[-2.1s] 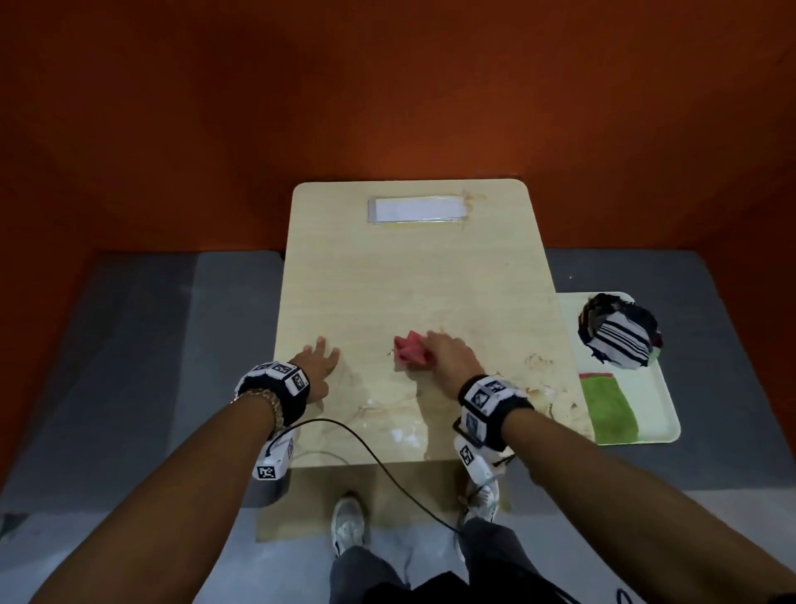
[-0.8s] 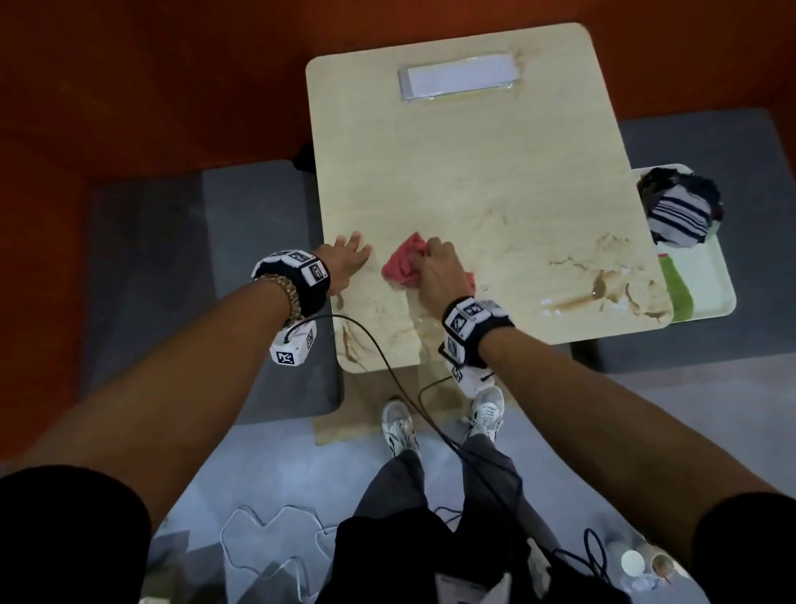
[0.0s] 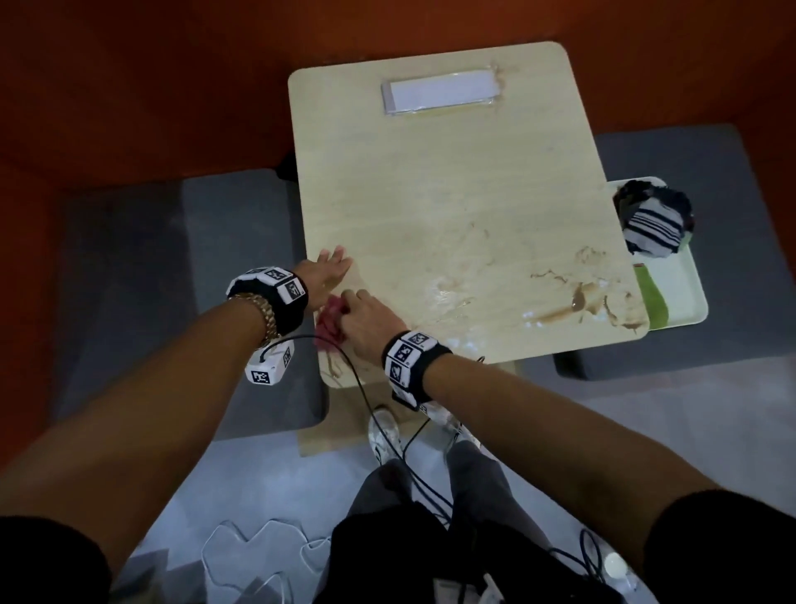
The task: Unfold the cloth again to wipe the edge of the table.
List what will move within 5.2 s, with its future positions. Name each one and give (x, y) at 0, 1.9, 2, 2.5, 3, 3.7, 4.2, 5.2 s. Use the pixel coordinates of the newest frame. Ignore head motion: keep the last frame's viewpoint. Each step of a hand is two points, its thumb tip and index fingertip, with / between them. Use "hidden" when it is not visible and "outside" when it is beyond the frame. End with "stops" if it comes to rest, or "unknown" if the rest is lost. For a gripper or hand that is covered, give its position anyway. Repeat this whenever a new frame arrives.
pinkish-red cleaning cloth: (330, 324) (322, 372) (328, 377) (327, 389) (432, 309) (424, 308) (425, 291) (399, 308)
right hand: (350, 325)/(346, 317) (349, 381)/(345, 372) (353, 379)/(349, 369) (338, 379)/(331, 372) (444, 329)/(440, 315) (434, 327)/(433, 320) (434, 310)/(432, 306) (413, 320)/(408, 310)

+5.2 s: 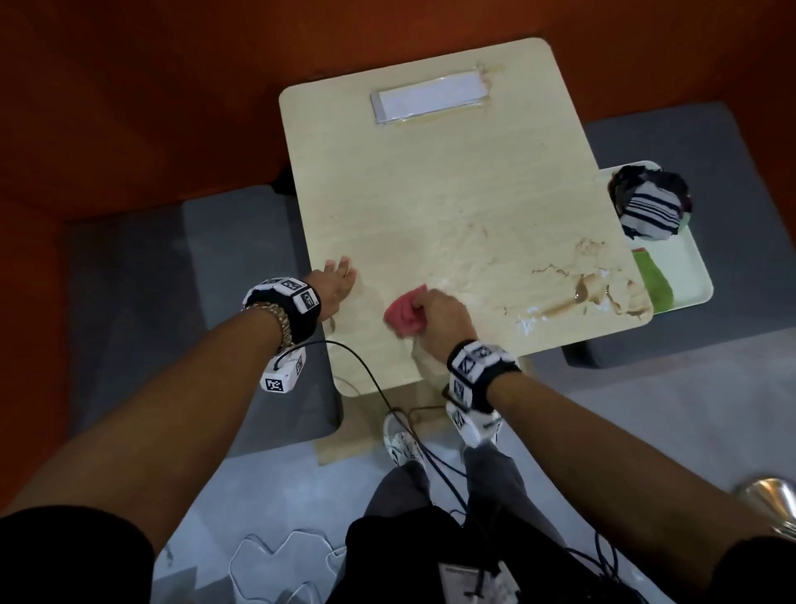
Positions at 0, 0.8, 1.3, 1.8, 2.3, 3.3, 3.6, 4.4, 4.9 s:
pinkish-red cleaning cloth: (405, 313) (405, 316) (416, 348) (365, 328) (316, 309) (394, 305) (507, 255) (632, 259) (678, 256)
left hand: (331, 292)/(351, 269) (332, 292)/(352, 268) (322, 287)/(351, 263) (325, 291)/(338, 267) (284, 282)/(297, 266) (359, 265)/(360, 243) (364, 275)/(359, 272) (437, 304)/(388, 298) (433, 296)/(388, 287)
right hand: (420, 323)/(414, 314) (410, 331)/(408, 321) (427, 360)/(420, 346) (332, 302)/(336, 287) (337, 316)/(336, 308) (411, 325)/(408, 311) (525, 276)/(516, 260) (645, 284)/(634, 269) (678, 248)/(668, 238)

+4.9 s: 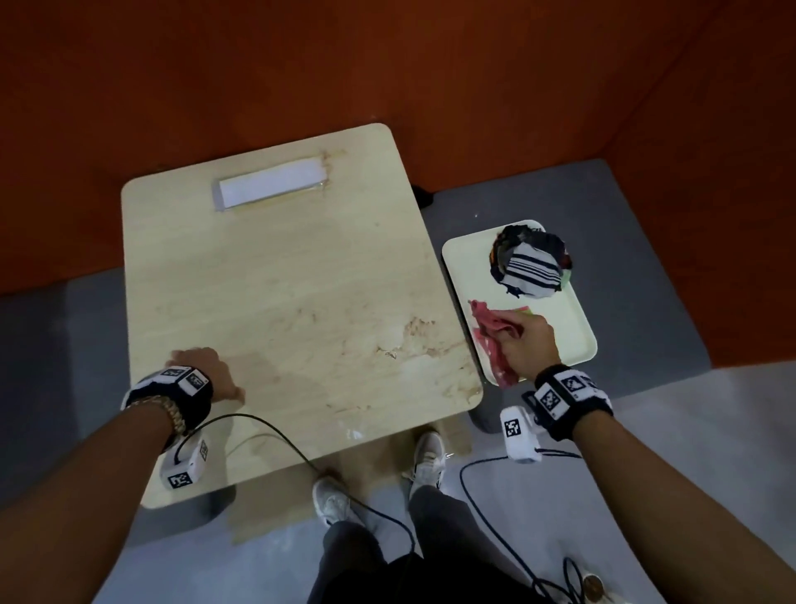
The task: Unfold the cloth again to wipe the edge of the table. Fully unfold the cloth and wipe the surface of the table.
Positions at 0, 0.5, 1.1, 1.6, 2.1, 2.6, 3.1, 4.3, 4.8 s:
pinkish-red cleaning cloth: (493, 339) (430, 327) (360, 330) (330, 333) (311, 310) (283, 319) (269, 318) (240, 246) (252, 251)
left hand: (256, 388)/(217, 378) (267, 357)/(252, 341) (332, 305)/(331, 320) (297, 300)/(294, 323) (277, 303)/(263, 289) (266, 281)/(276, 278) (179, 281)/(187, 279) (108, 198)/(118, 234) (143, 290)/(147, 276)
right hand: (492, 331)/(482, 321) (432, 313)/(428, 308) (345, 339)/(353, 310) (312, 329)/(337, 317) (304, 289)/(316, 294) (282, 332)/(295, 307) (355, 348)/(351, 347) (375, 172)/(367, 170) (352, 218)/(350, 204)

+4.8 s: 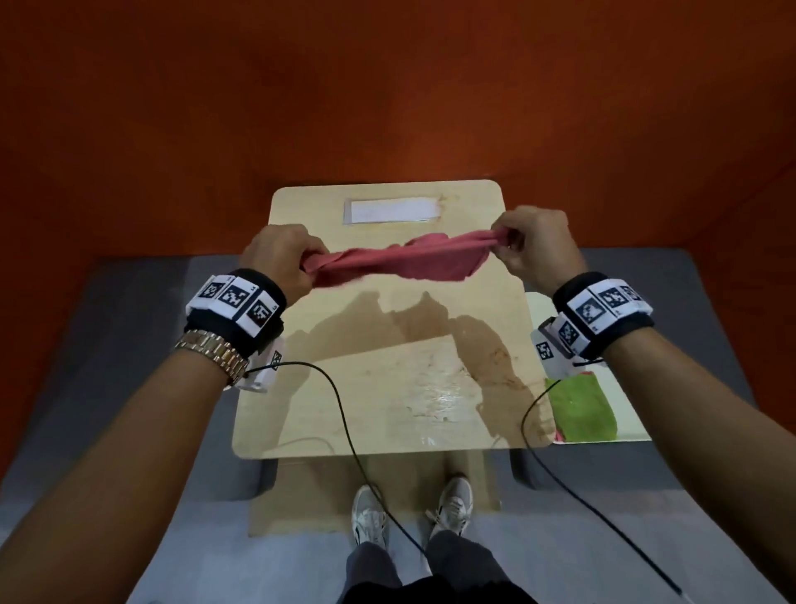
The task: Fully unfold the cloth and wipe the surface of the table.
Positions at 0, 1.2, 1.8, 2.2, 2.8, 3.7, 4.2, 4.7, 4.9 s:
pinkish-red cleaning cloth: (408, 259) (418, 327) (454, 313) (492, 291) (496, 375) (508, 385) (498, 400) (516, 417) (516, 374)
left hand: (321, 270)/(326, 260) (406, 359)/(398, 327) (443, 331)/(453, 317) (368, 314)/(361, 295) (370, 343)/(362, 307) (367, 347)/(363, 308) stops
right hand: (490, 250)/(492, 239) (445, 356)/(445, 321) (453, 305)/(452, 287) (496, 297)/(483, 276) (487, 402)/(478, 372) (501, 402)/(495, 374) (491, 426)/(486, 385) (517, 443)/(505, 405) (507, 392)/(508, 356)

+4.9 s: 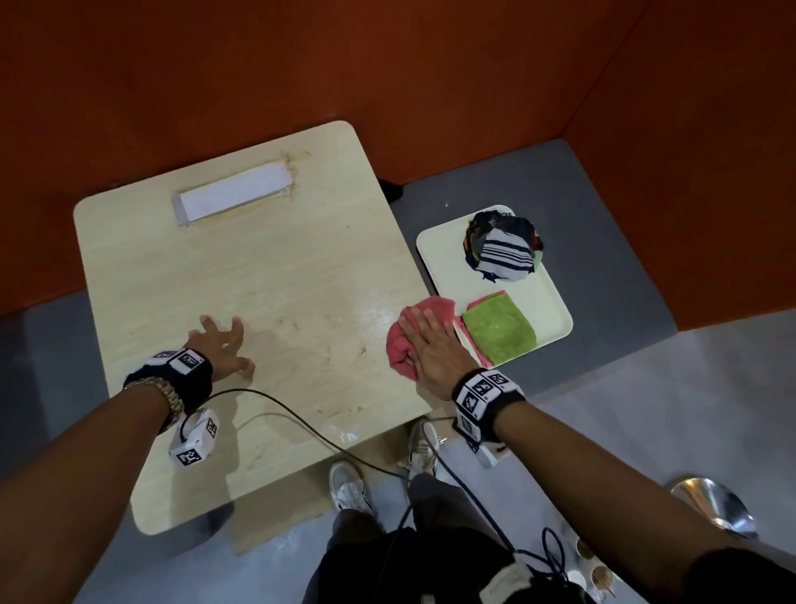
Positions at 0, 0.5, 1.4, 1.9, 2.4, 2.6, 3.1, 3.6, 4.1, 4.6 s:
pinkish-red cleaning cloth: (418, 334) (428, 354) (425, 406) (414, 373) (420, 351) (404, 307) (389, 309) (382, 376) (332, 346) (307, 331)
left hand: (251, 359)/(233, 319) (304, 357)/(295, 307) (335, 373)/(334, 324) (332, 372)/(335, 325) (332, 372)/(331, 325) (332, 372)/(332, 324) (335, 370)/(334, 323) (314, 356)/(306, 313) (283, 380)/(277, 336) (241, 405)/(224, 356)
right hand: (414, 355)/(406, 317) (421, 375)/(418, 336) (421, 431)/(412, 391) (403, 392)/(406, 349) (408, 375)/(413, 333) (394, 316)/(395, 285) (382, 326)/(374, 294) (385, 408)/(373, 379) (334, 362)/(322, 326) (307, 357)/(296, 313)

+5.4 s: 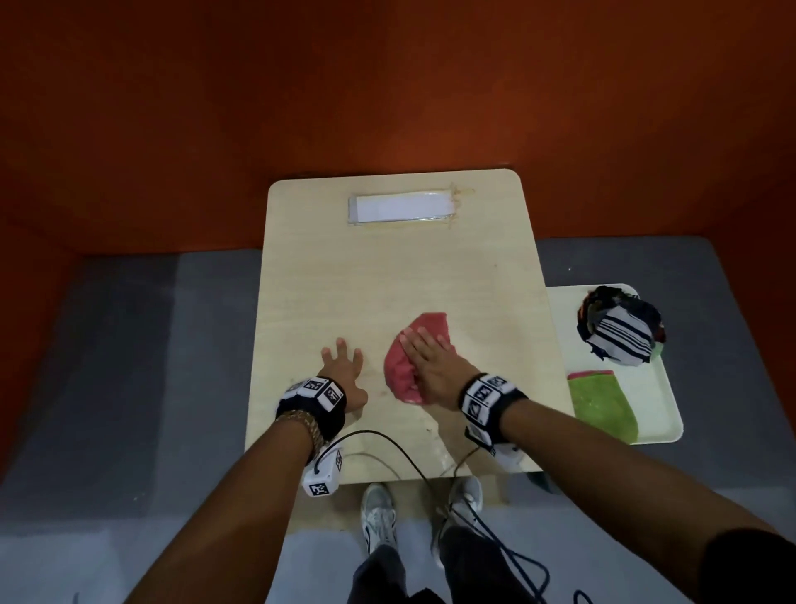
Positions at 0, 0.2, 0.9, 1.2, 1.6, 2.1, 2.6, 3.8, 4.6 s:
pinkish-red cleaning cloth: (414, 356) (398, 332) (393, 320) (396, 385) (394, 387) (408, 433) (395, 460) (556, 441) (421, 458)
left hand: (356, 397)/(358, 350) (357, 395)/(359, 349) (347, 410)/(347, 358) (341, 404)/(348, 356) (339, 403)/(347, 357) (358, 408)/(373, 366) (346, 415)/(353, 375) (475, 450)/(483, 421) (383, 400)/(387, 381)
right hand: (412, 388)/(406, 339) (390, 362)/(390, 314) (388, 335)/(387, 300) (403, 410)/(390, 366) (390, 416)/(387, 365) (410, 456)/(404, 414) (400, 490)/(384, 438) (572, 445)/(565, 429) (443, 454)/(434, 436)

